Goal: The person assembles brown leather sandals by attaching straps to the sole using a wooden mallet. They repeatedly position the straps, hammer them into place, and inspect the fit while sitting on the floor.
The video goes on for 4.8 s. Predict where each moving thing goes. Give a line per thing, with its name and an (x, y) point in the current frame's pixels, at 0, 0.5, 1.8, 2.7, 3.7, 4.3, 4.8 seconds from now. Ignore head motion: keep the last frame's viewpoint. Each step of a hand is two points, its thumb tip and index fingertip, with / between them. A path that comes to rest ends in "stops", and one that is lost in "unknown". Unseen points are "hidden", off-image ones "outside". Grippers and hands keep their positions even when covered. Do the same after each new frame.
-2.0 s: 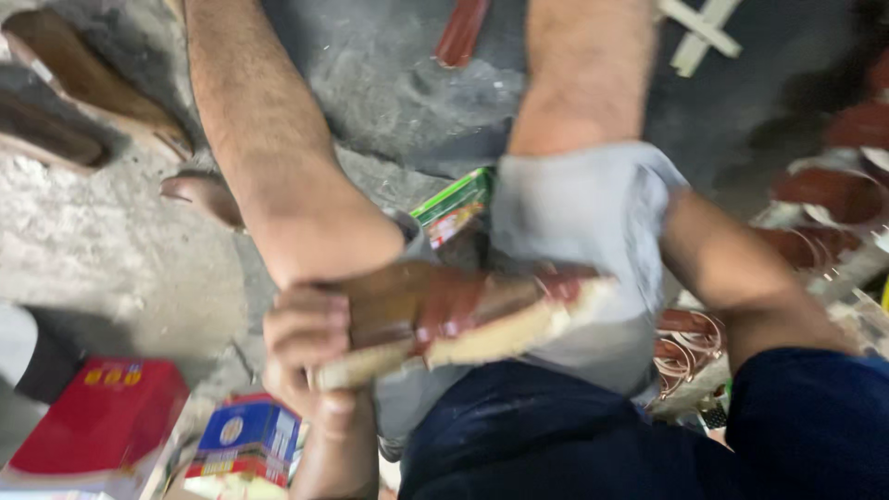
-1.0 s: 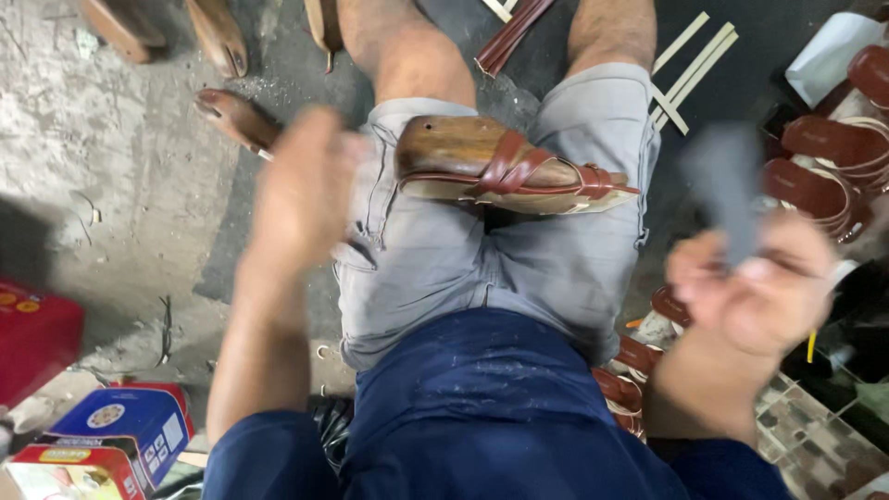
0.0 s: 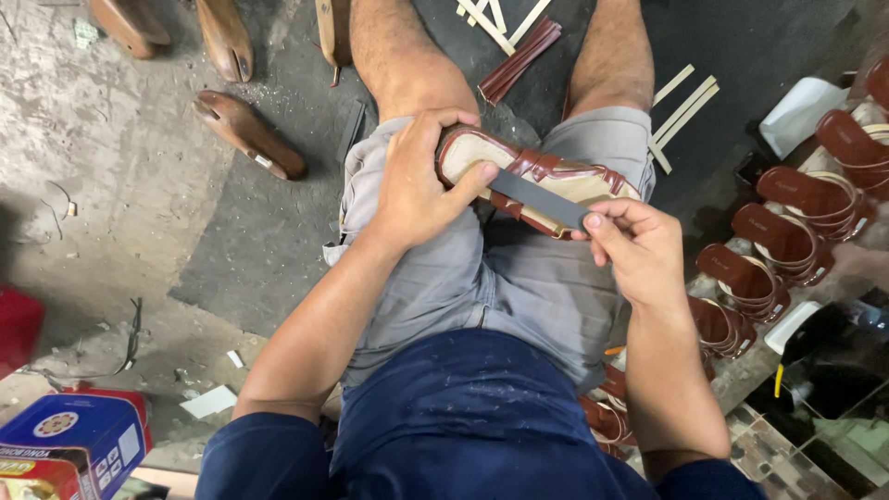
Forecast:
wooden shoe last: (525, 208) (522, 196) (495, 164) (524, 284) stops
brown sandal with crossed straps: (535, 183) (532, 173) (485, 115) (601, 104) outside outside hidden
flat grey shank strip: (539, 199) (515, 177) hidden hidden hidden hidden hidden
left hand: (486, 165)/(465, 119) (499, 157)/(479, 117) (400, 131)/(519, 78) (524, 95)/(635, 81) (629, 128)/(617, 77) (627, 137)/(621, 106) (662, 188)/(741, 137)
right hand: (591, 218)/(589, 212) (523, 180)/(550, 142) (512, 259)/(575, 190) (590, 281)/(656, 241) (592, 496)/outside outside outside

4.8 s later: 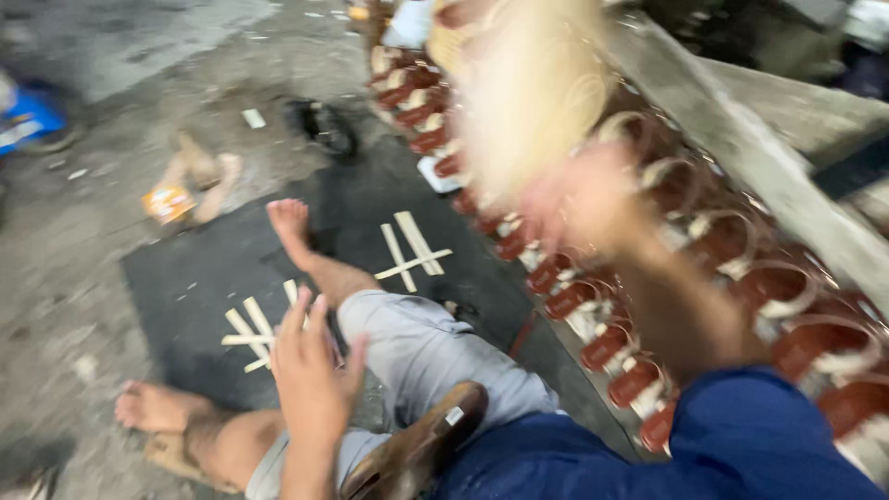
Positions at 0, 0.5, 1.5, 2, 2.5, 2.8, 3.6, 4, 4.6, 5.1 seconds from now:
wooden shoe last: (417, 447) (398, 442) (374, 388) (446, 442) (442, 452) (439, 454) (433, 451) (410, 461) (425, 456) (409, 458)
brown sandal sole with gold-trimmed toe loop: (535, 97) (214, 467) (309, 381) (384, 402) (383, 424) (383, 428) (380, 424) (351, 433) (356, 425) (336, 408)
left hand: (360, 342)/(332, 306) (154, 485)/(182, 419) (310, 422)/(343, 369) (368, 435)/(429, 378) (410, 405)/(399, 369) (401, 406)/(392, 367) (362, 430)/(359, 382) (391, 431)/(359, 394) (387, 439)/(363, 400) (376, 440)/(349, 393)
right hand: (555, 165)/(546, 185) (440, 427)/(409, 406) (422, 410)/(405, 378) (415, 349)/(400, 339) (414, 364)/(398, 352) (413, 362)/(397, 351) (406, 358)/(394, 346) (412, 399)/(417, 382) (424, 372)/(421, 378) (403, 381)/(397, 392)

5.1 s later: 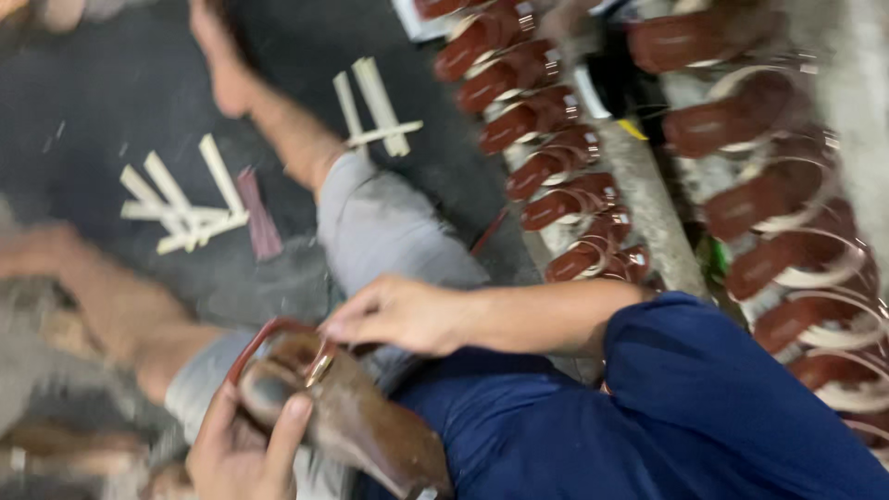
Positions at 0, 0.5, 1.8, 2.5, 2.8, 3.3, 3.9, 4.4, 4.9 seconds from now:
wooden shoe last: (340, 414) (341, 415) (357, 400) (363, 381) (371, 378) (399, 378) (456, 359) (463, 355) (386, 385)
brown sandal sole with gold-trimmed toe loop: (250, 358) (253, 353) (288, 333) (291, 334) (302, 339) (357, 381) (415, 341) (429, 331) (334, 375)
brown strap with cream backing: (385, 133) (385, 133) (392, 139) (392, 291) (392, 412) (443, 378) (468, 362) (481, 370) (422, 424)
left hand: (304, 398)/(269, 342) (264, 373)/(273, 341) (307, 373)/(298, 354) (321, 355)/(305, 331) (347, 372)/(322, 308) (408, 427)/(310, 345) (379, 431)/(402, 425) (397, 437)/(415, 428) (351, 483)/(343, 386)
right hand: (338, 328)/(327, 337) (305, 350)/(275, 326) (401, 150)/(399, 151) (401, 141)/(395, 137) (429, 372)/(414, 356) (466, 355)/(473, 358) (503, 314)/(482, 306) (491, 327)/(489, 323) (441, 404)/(465, 378)

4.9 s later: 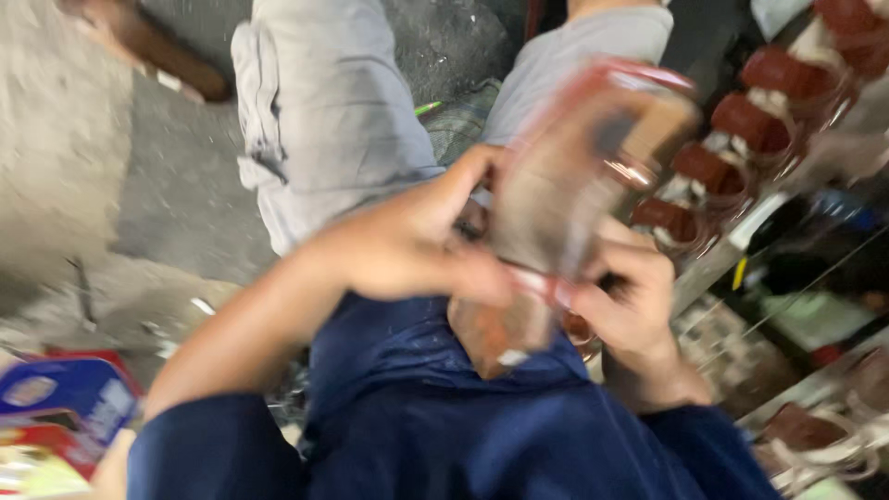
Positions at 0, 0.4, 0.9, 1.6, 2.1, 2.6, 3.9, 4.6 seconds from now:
wooden shoe last: (556, 222) (455, 203) (444, 211) (421, 263) (436, 156) (396, 122) (436, 136) (472, 183)
brown sandal sole with gold-trimmed toe loop: (521, 153) (504, 182) (485, 184) (459, 221) (484, 131) (346, 96) (402, 66) (441, 56)
brown strap with cream backing: (535, 283) (465, 262) (452, 263) (481, 327) (473, 203) (396, 164) (434, 179) (473, 219)
left hand: (488, 275)/(521, 174) (434, 294)/(460, 142) (413, 292)/(461, 164) (434, 299)/(478, 146) (480, 213)/(460, 89) (356, 57)/(412, 83) (354, 82)/(459, 102) (462, 155)/(452, 89)
right hand: (566, 288)/(584, 286) (529, 245)/(528, 254) (519, 242)/(518, 254) (529, 327)/(474, 250) (492, 210)/(495, 181) outside unknown

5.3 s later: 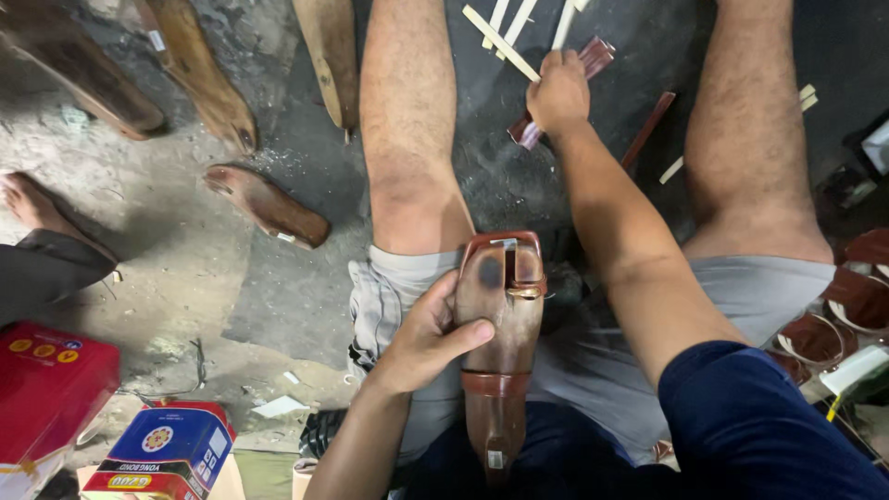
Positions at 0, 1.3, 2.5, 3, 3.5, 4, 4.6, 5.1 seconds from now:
wooden shoe last: (499, 347) outside outside (573, 496) (537, 435) outside (510, 385) (492, 327)
brown sandal sole with gold-trimmed toe loop: (469, 260) (626, 476) outside (564, 417) (578, 417) (560, 499) (537, 309) (463, 233)
brown strap with cream backing: (496, 383) outside outside outside (530, 488) outside (512, 414) (493, 357)
brown strap with cream backing: (503, 44) outside outside outside outside outside (517, 391) (491, 302)
left hand: (490, 329)/(492, 274) outside/(633, 467) outside outside/(580, 427) (519, 497)/(548, 368) outside/(585, 483) (496, 405)/(494, 328) (487, 332)/(479, 269)
right hand: (535, 82)/(547, 67) (669, 498)/(672, 483) outside outside (591, 474)/(585, 455) outside/(596, 464) (627, 175)/(632, 175) (539, 53)/(559, 55)

